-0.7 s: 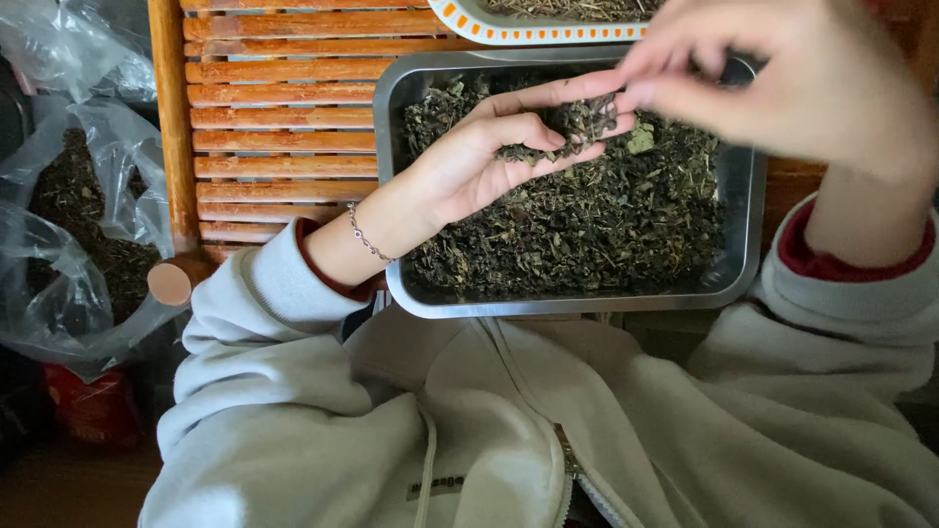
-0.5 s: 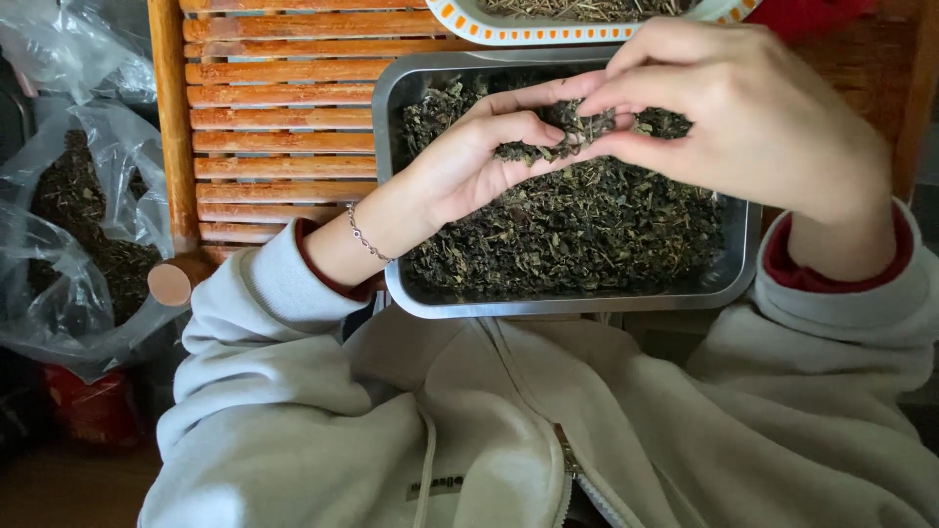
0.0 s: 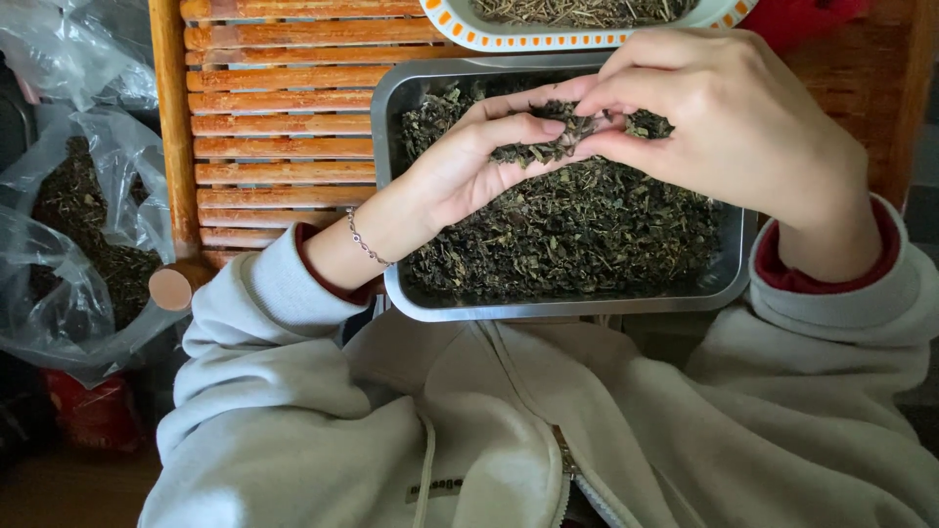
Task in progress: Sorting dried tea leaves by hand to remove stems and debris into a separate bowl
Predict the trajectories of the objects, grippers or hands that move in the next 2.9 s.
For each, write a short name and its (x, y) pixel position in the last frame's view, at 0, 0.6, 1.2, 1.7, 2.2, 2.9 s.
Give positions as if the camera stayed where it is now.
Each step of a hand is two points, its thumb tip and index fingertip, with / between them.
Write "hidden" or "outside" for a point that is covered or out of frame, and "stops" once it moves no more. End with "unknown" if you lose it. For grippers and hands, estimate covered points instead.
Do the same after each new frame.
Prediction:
left hand: (557, 133)/(591, 85) (561, 123)/(590, 87) (564, 121)/(596, 92) (557, 102)/(594, 81) (550, 95)/(591, 68) (553, 114)/(588, 89)
right hand: (586, 132)/(603, 120) (576, 129)/(584, 123) (592, 108)/(588, 97) (584, 117)/(589, 116) (587, 120)/(578, 108) (591, 87)/(591, 89)

